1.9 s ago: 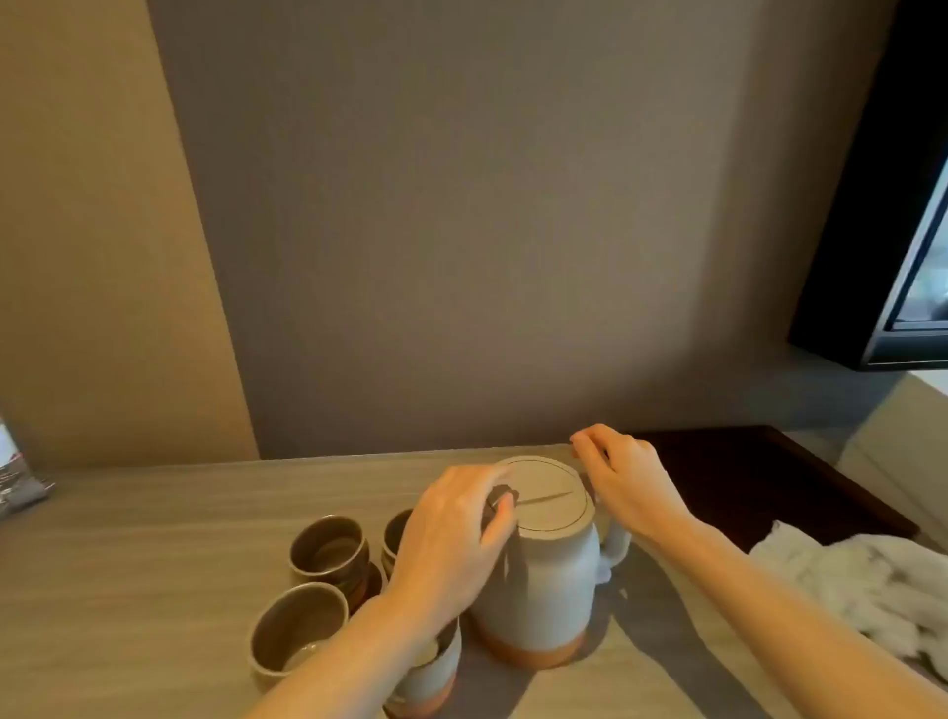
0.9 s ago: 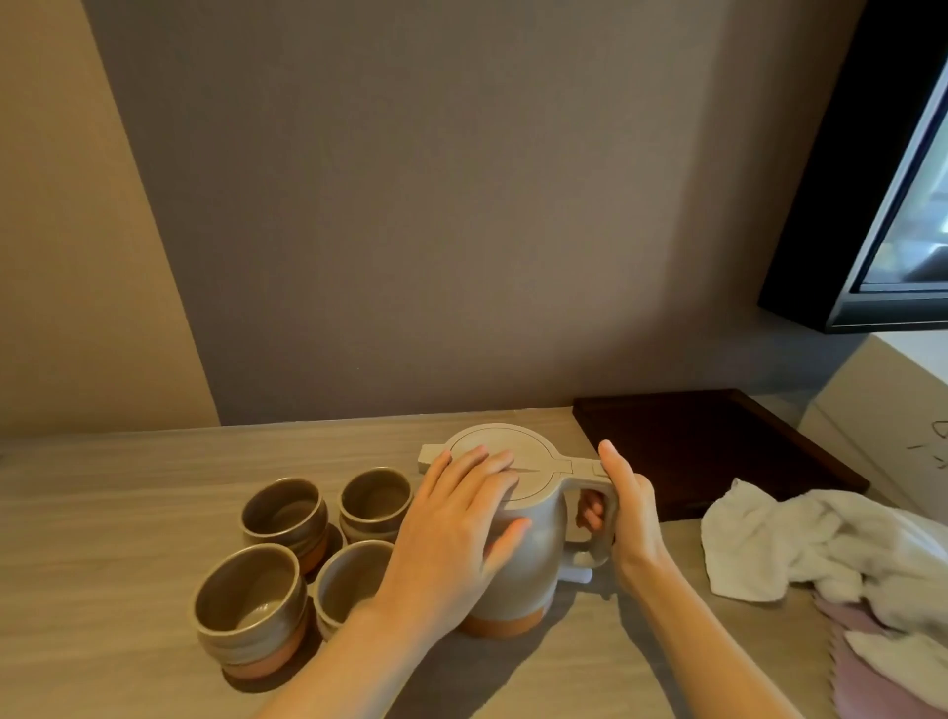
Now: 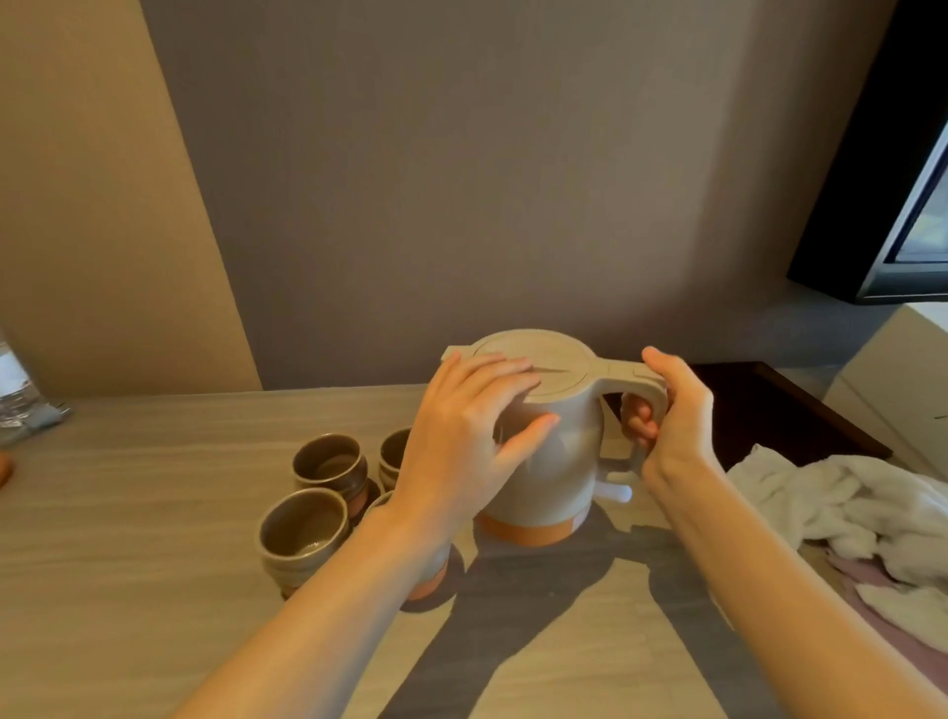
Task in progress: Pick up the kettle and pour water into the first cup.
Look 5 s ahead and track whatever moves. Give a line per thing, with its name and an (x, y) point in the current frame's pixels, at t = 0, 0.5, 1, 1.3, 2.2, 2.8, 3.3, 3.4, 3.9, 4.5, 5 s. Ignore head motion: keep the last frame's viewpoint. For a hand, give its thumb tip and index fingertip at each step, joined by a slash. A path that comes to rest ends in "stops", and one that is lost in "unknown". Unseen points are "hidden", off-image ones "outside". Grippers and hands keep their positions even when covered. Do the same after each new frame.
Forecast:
grey kettle with orange base: (541, 442) (527, 518) (544, 564) (552, 560) (565, 591) (565, 623) (571, 624) (573, 622) (567, 622) (563, 618) (563, 609)
grey ceramic cup with orange base: (415, 556) (415, 556) (415, 556) (401, 555) (392, 540) (393, 544) (397, 556) (400, 556) (397, 561) stops
left hand: (547, 413)/(536, 372) (408, 468)/(427, 445) (442, 588)/(362, 542) (460, 563)/(369, 513) (452, 580)/(373, 483) (444, 593)/(383, 477) (457, 604)/(389, 494) (458, 604)/(391, 495) (459, 607)/(388, 503) (462, 609)/(385, 512) (467, 607)/(386, 516)
right hand: (643, 354)/(647, 395) (664, 383)/(659, 436) (683, 410)/(674, 467) (686, 412)/(675, 464) (682, 408)/(690, 471) (630, 412)/(646, 479) (624, 411)/(640, 476) (625, 411)/(638, 474) (617, 412)/(632, 475) (606, 408)/(619, 471) (599, 405)/(607, 460)

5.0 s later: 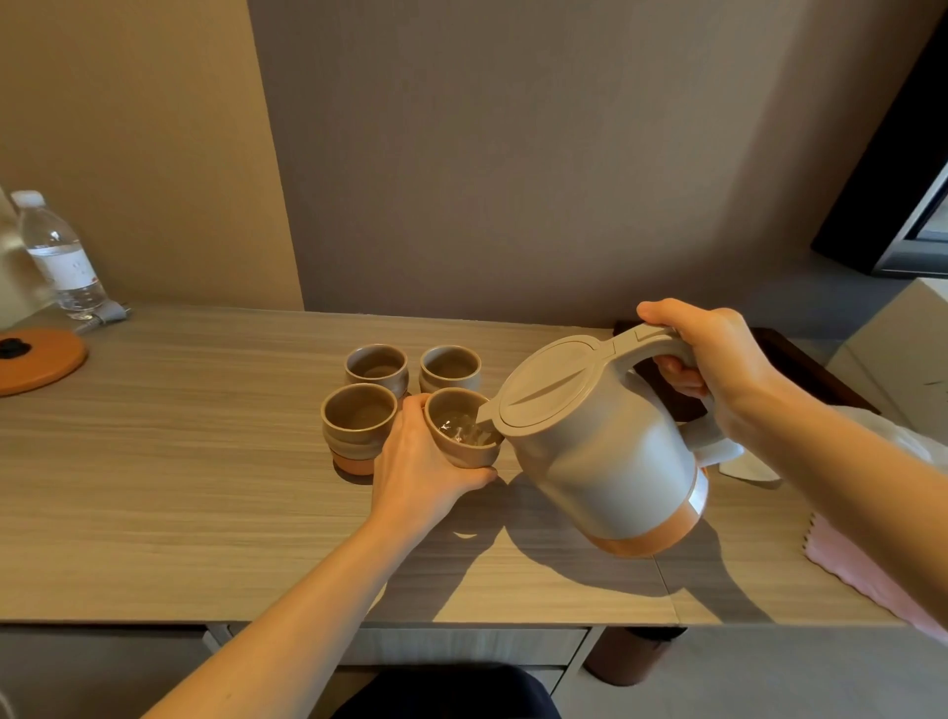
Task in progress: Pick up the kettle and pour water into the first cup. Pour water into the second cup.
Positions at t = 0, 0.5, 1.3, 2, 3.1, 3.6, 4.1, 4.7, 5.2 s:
grey kettle with orange base: (600, 445) (598, 444) (572, 450) (576, 468) (554, 477) (553, 485) (560, 513) (554, 510) (538, 504)
grey ceramic cup with orange base: (456, 433) (458, 437) (456, 435) (455, 439) (432, 431) stops
grey ceramic cup with orange base: (358, 428) (358, 428) (358, 428) (358, 428) (361, 425) (343, 444) (395, 481) (405, 472) (387, 471)
left hand: (505, 471)/(442, 397) (508, 468)/(439, 400) (503, 463)/(438, 401) (498, 464)/(431, 412) (401, 442)/(327, 389) (389, 449)/(314, 409) (442, 524)/(388, 437) (444, 525)/(403, 422) (428, 523)/(384, 420)
right hand: (641, 305)/(643, 348) (637, 304)/(641, 349) (658, 340)/(656, 389) (683, 376)/(671, 413) (652, 372)/(643, 415) (644, 376)/(644, 427) (653, 391)/(667, 449) (619, 364)/(626, 422) (580, 352)/(596, 405)

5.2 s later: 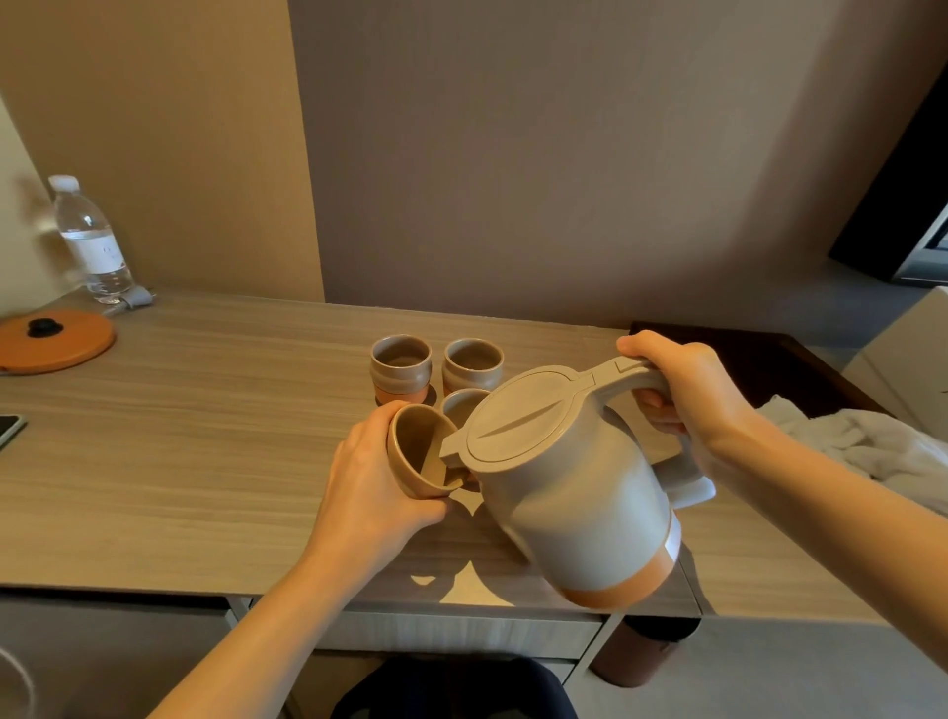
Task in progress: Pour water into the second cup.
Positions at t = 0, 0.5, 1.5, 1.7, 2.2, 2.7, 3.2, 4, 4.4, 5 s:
grey ceramic cup with orange base: (419, 454) (414, 456) (410, 472) (416, 476) (425, 480) (429, 484) (425, 489) (422, 491) (423, 491) (434, 488)
left hand: (458, 506)/(417, 405) (453, 509)/(409, 411) (462, 514)/(403, 430) (466, 516)/(406, 433) (478, 519)/(414, 442) (480, 521)/(418, 445) (476, 525)/(415, 451) (474, 529)/(412, 454) (475, 529)/(412, 453) (486, 522)/(423, 443)
right hand: (616, 341)/(632, 392) (599, 340)/(617, 389) (584, 337)/(602, 389) (585, 338)/(612, 388) (590, 335)/(614, 387) (592, 338)/(619, 390) (579, 338)/(615, 394) (571, 341)/(610, 394) (570, 338)/(607, 388) (609, 340)/(637, 402)

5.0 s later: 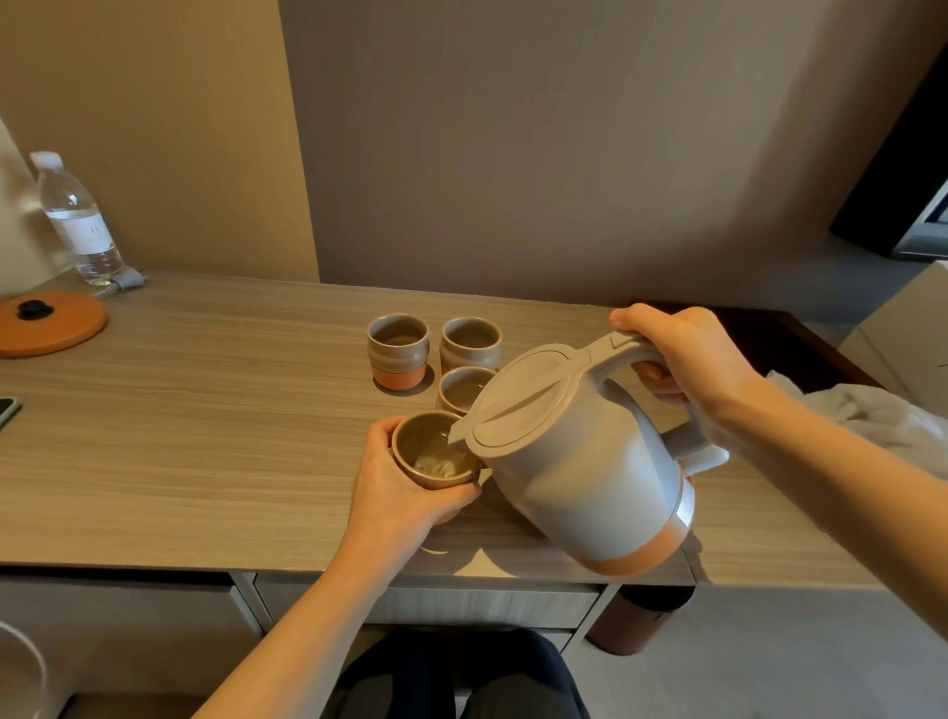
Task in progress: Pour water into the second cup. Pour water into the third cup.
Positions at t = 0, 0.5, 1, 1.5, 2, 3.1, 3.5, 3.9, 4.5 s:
grey kettle with orange base: (581, 460) (593, 461) (600, 458) (605, 437) (598, 432) (612, 424) (611, 420) (610, 423) (611, 473)
grey ceramic cup with orange base: (434, 463) (448, 451) (413, 431) (384, 401) (395, 401) stops
grey ceramic cup with orange base: (470, 344) (470, 344) (470, 344) (470, 344) (470, 344) (470, 344) (475, 342) (484, 298) (426, 371)
left hand: (486, 496)/(423, 419) (497, 479)/(428, 404) (456, 451)/(388, 386) (421, 410)/(353, 366) (433, 415)/(365, 370) (500, 359)/(453, 325) (503, 356)/(459, 317) (515, 301)/(469, 262) (471, 374)/(410, 314)
right hand: (609, 313)/(637, 374) (659, 324)/(670, 380) (686, 330)/(690, 382) (700, 325)/(687, 369) (691, 322)/(672, 360) (707, 317)/(687, 357) (702, 316)/(687, 352) (700, 321)/(692, 364) (712, 354)/(700, 400)

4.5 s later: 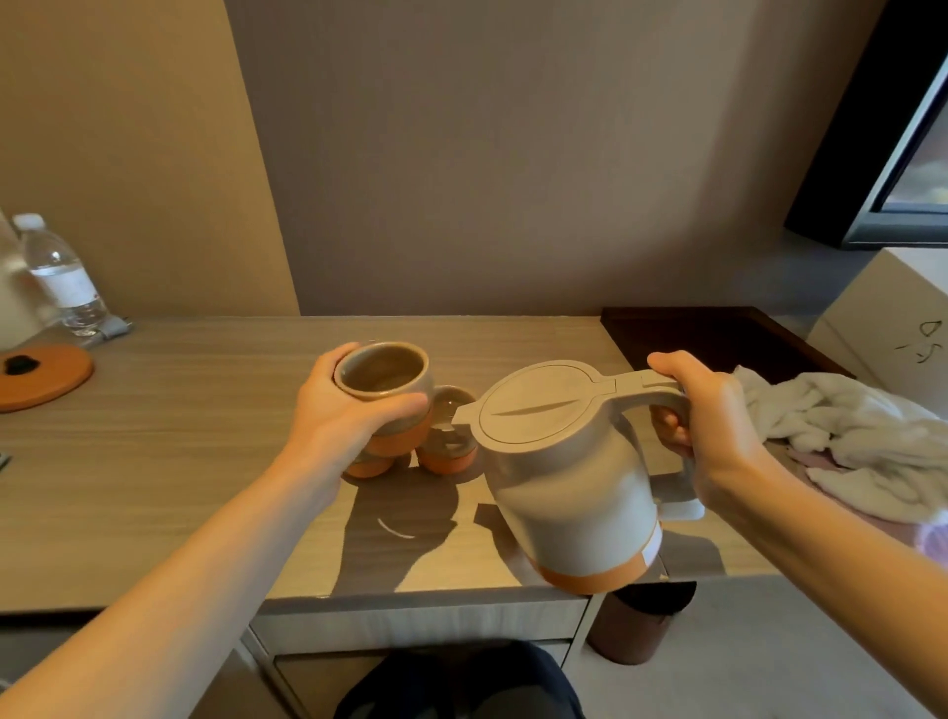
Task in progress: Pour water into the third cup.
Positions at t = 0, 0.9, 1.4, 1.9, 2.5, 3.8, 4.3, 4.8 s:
grey kettle with orange base: (566, 477) (557, 486) (547, 481) (536, 478) (519, 476) (501, 474) stops
grey ceramic cup with orange base: (387, 394) (414, 453) (411, 447) (401, 464) (391, 480) (384, 492) stops
left hand: (428, 394)/(369, 341) (456, 499)/(409, 413) (453, 489)/(409, 405) (449, 505)/(394, 422) (440, 511)/(381, 435) (431, 519)/(373, 451) stops
right hand: (649, 357)/(641, 401) (628, 352)/(629, 410) (603, 340)/(606, 394) (568, 335)/(576, 385) (530, 333)/(552, 380) (500, 335)/(528, 378) stops

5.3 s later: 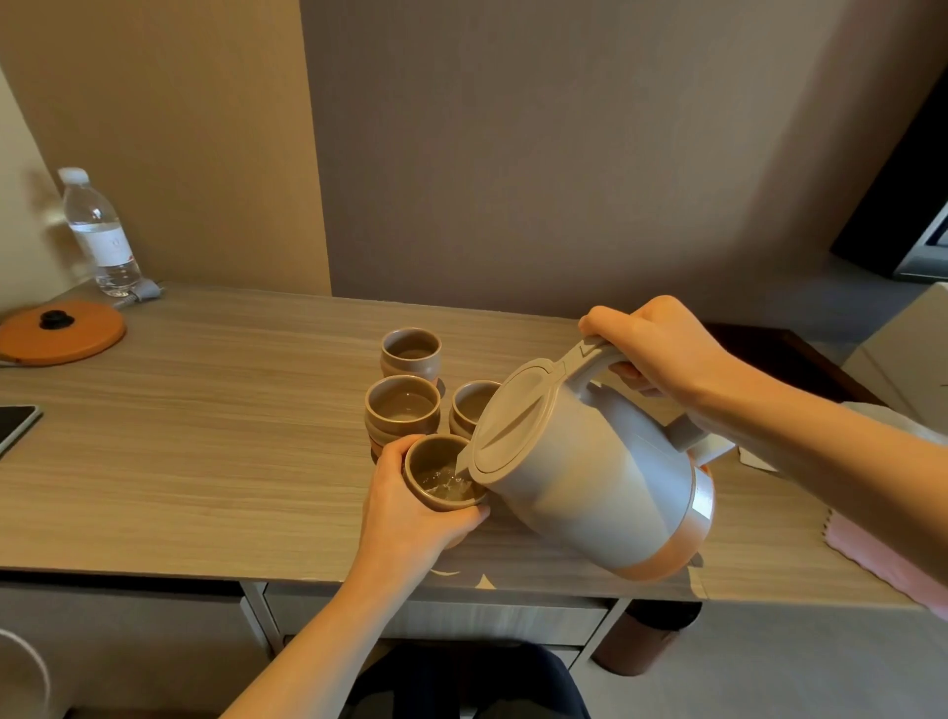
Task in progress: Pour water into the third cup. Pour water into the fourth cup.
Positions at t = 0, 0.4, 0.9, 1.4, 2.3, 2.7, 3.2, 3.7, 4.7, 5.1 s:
grey kettle with orange base: (590, 468) (593, 469) (597, 465) (605, 467) (600, 458) (609, 431) (635, 420) (631, 418) (626, 425) (621, 428)
grey ceramic cup with orange base: (444, 482) (446, 486) (450, 486) (454, 485) (447, 464) (460, 403) (476, 322) (496, 344) (486, 362) (486, 362)
left hand: (495, 513)/(436, 438) (497, 516)/(438, 440) (499, 515)/(441, 440) (504, 517)/(445, 440) (504, 481)/(439, 410) (504, 424)/(444, 354) (514, 317)/(462, 273) (518, 356)/(491, 318) (505, 342)/(484, 300) (443, 372)/(396, 333)
right hand: (581, 323)/(611, 375) (580, 320)/(613, 370) (575, 313)/(623, 362) (582, 315)/(624, 366) (641, 309)/(660, 361) (702, 301)/(710, 352) (738, 311)/(719, 346) (724, 325)/(703, 359) (715, 335)/(697, 368) (709, 335)/(689, 364)

